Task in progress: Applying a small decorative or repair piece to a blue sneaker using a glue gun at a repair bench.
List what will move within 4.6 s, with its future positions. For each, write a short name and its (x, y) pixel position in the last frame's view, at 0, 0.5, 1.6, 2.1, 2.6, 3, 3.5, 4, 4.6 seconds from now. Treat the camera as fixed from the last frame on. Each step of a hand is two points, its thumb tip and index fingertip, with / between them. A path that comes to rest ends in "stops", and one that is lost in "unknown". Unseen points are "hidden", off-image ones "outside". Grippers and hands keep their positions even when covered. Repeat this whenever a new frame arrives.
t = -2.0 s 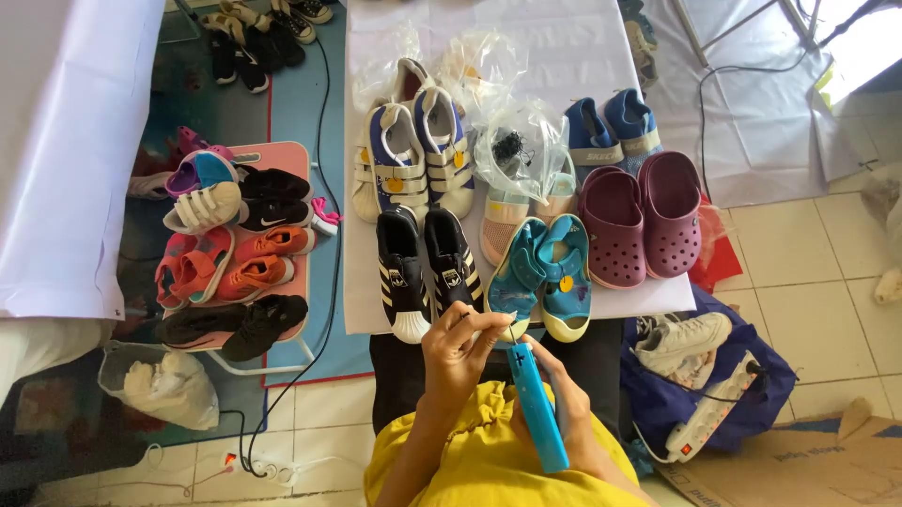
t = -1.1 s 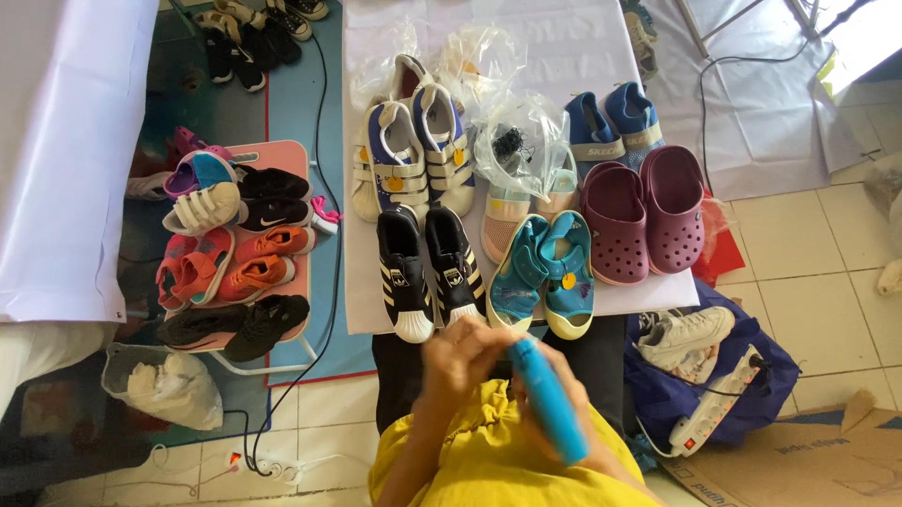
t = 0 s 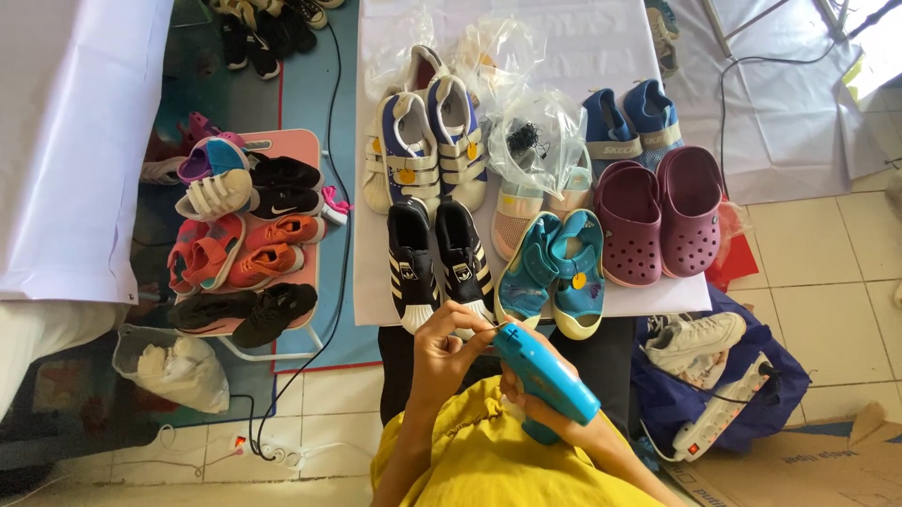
blue tagging gun: (544, 376) (532, 381) (527, 377) (566, 277) (575, 214) (586, 215) stops
round orange tag: (489, 328) (482, 333) (478, 328) (395, 307) (423, 312) (468, 292) (495, 307) (491, 314) (490, 316)
left hand: (496, 330)/(492, 332) (488, 334)/(482, 338) (480, 327)/(475, 329) (385, 308)/(384, 312) (418, 314)/(415, 316) (457, 291)/(459, 298) (485, 301)/(484, 313) (481, 310)/(481, 322) (481, 313)/(481, 322)
right hand: (514, 397)/(508, 317) (508, 397)/(500, 317) (515, 399)/(503, 313) (571, 310)/(572, 232) (571, 246)/(592, 195) (470, 354)/(452, 329) (519, 311)/(507, 293) (589, 295)/(576, 265) (608, 300)/(591, 284)

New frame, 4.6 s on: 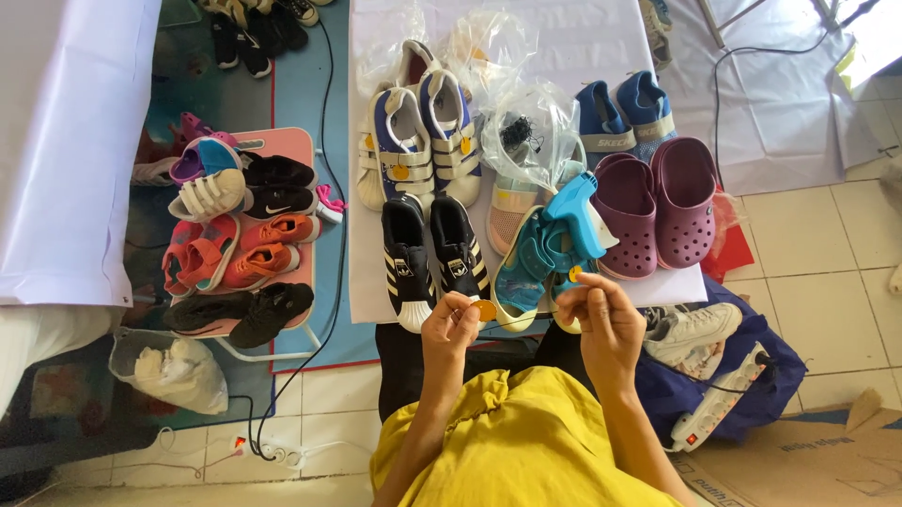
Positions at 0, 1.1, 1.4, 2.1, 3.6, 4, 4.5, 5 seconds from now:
round orange tag: (483, 310) (493, 313) (494, 314) (507, 318) (517, 330) stops
left hand: (475, 308)/(474, 316) (486, 313)/(483, 315) (488, 312)/(483, 316) (500, 318)/(495, 319) (519, 328)/(514, 328) stops
right hand: (601, 292)/(584, 276) (545, 320)/(539, 298) (538, 323)/(537, 318) (521, 331)/(522, 327) stops

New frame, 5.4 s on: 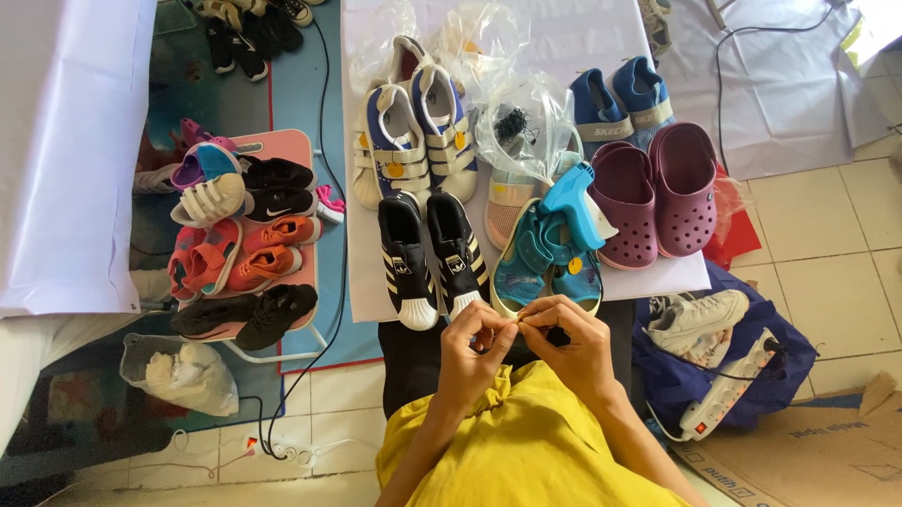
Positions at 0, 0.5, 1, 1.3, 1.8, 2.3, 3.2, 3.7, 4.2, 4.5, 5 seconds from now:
round orange tag: (516, 323) (517, 326) (518, 329) (518, 329) (518, 330) (518, 345) (517, 349) (506, 327) (485, 311) stops
left hand: (515, 325)/(514, 323) (516, 328)/(515, 326) (517, 329)/(516, 329) (518, 330)/(515, 330) (517, 330)/(517, 330) (522, 338)/(529, 328) (521, 344)/(524, 341) (508, 328)/(510, 328) (481, 313)/(485, 309) (461, 309)/(462, 305) (477, 312)/(479, 310)
right hand: (518, 324)/(521, 324) (521, 332)/(528, 329) (524, 337)/(526, 321) (524, 337)/(527, 323) (527, 334)/(528, 328) (524, 349)/(525, 342) (521, 354)/(522, 346) (532, 337)/(533, 333) (522, 333)/(515, 336) (517, 331)/(514, 337) (514, 356)/(511, 359)

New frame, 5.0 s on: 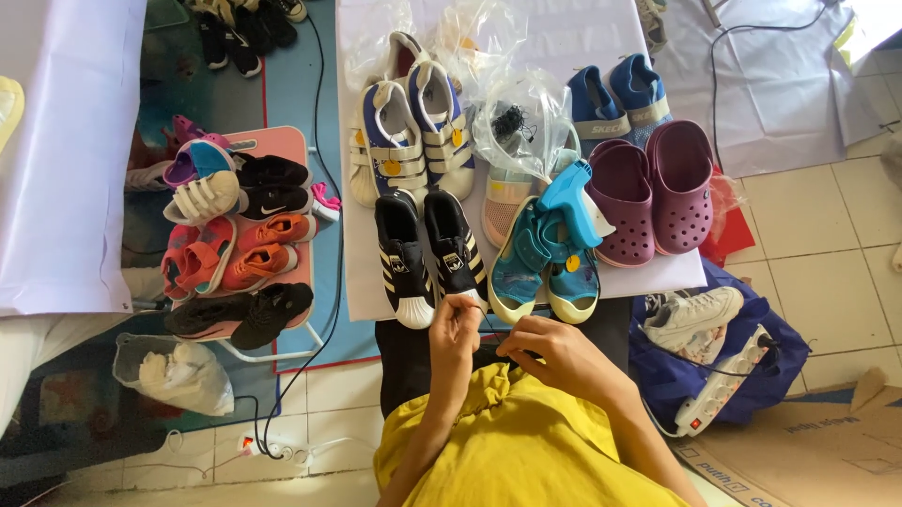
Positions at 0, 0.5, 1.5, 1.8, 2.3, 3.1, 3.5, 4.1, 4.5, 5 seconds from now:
round orange tag: (479, 308) (483, 306) (499, 321) (498, 322) (498, 322) (499, 325) (503, 326) (513, 328) (509, 328) hidden
left hand: (474, 309)/(477, 307) (487, 315)/(489, 314) (503, 326)/(503, 322) (503, 325)/(503, 323) (503, 327)/(504, 325) (501, 328)/(501, 326) (508, 332)/(506, 330) (511, 333)/(507, 331) (511, 334)/(507, 333) (478, 325)/(472, 317)
right hand: (512, 352)/(508, 356) (513, 364)/(512, 362) (513, 362)/(518, 356) (514, 363)/(519, 356) (513, 361)/(516, 355) (509, 362)/(516, 355) (511, 338)/(511, 305) (516, 339)/(510, 310) (517, 334)/(516, 322) (502, 330)/(503, 321)

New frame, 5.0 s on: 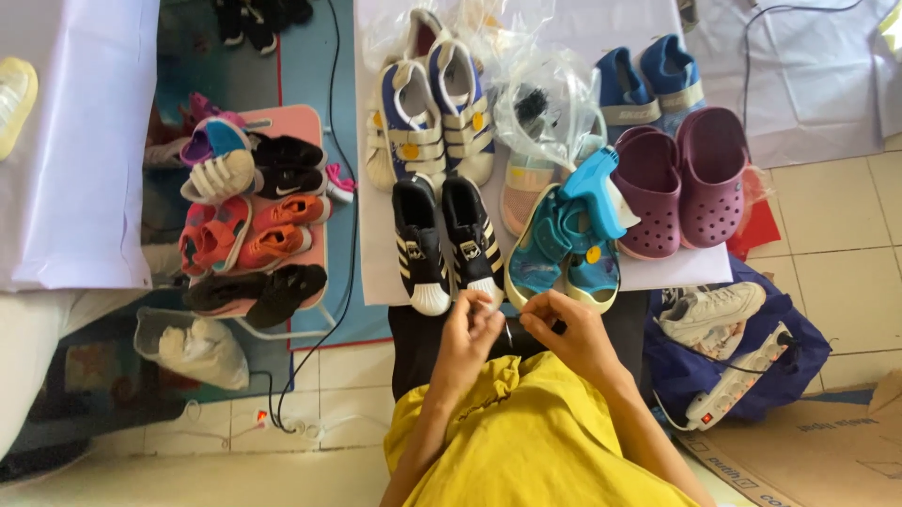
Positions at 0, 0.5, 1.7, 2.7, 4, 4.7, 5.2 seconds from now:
black sneaker with white stripes: (421, 245) (421, 245) (424, 248) (444, 220) stops
black sneaker with white stripes: (472, 241) (472, 241) (468, 243) (497, 197) stops
left hand: (497, 315)/(491, 306) (405, 255)/(397, 244) (431, 235)/(432, 226) (451, 195)/(447, 188) (471, 333)/(459, 285) (487, 321)/(482, 273) (494, 328)/(491, 276)
right hand: (522, 322)/(523, 312) (451, 280)/(449, 277) (441, 248)/(442, 245) (489, 214)/(494, 213) (477, 327)/(476, 324) (498, 317)/(496, 311) (493, 316)/(492, 308)

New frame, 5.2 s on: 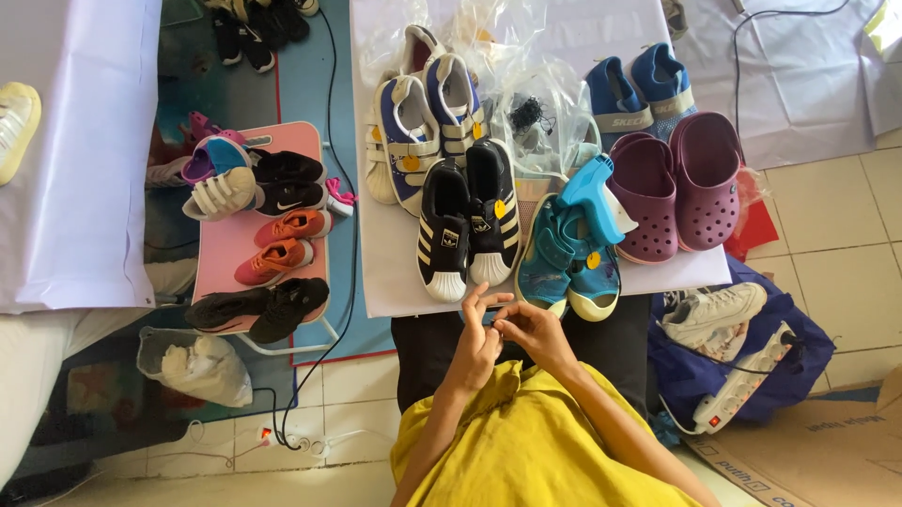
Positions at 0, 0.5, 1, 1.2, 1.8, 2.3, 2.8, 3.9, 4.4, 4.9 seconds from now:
round orange tag: (500, 339) (500, 336) (487, 323) (470, 313) (463, 286) (458, 265) hidden (451, 263) stops
left hand: (492, 336)/(487, 285) (503, 320)/(500, 319) (472, 304)/(474, 306) (457, 287)/(460, 286) (439, 244)/(436, 247) (440, 240)/(438, 242) (447, 243)/(443, 244) (434, 240)/(435, 244) (420, 240)/(419, 243) (432, 244)/(428, 245)
right hand: (491, 324)/(490, 316) (508, 315)/(507, 310) (503, 297)/(502, 296) (490, 286)/(491, 283) (469, 237)/(471, 233) (461, 242)/(462, 235) (460, 249)/(455, 242) stops

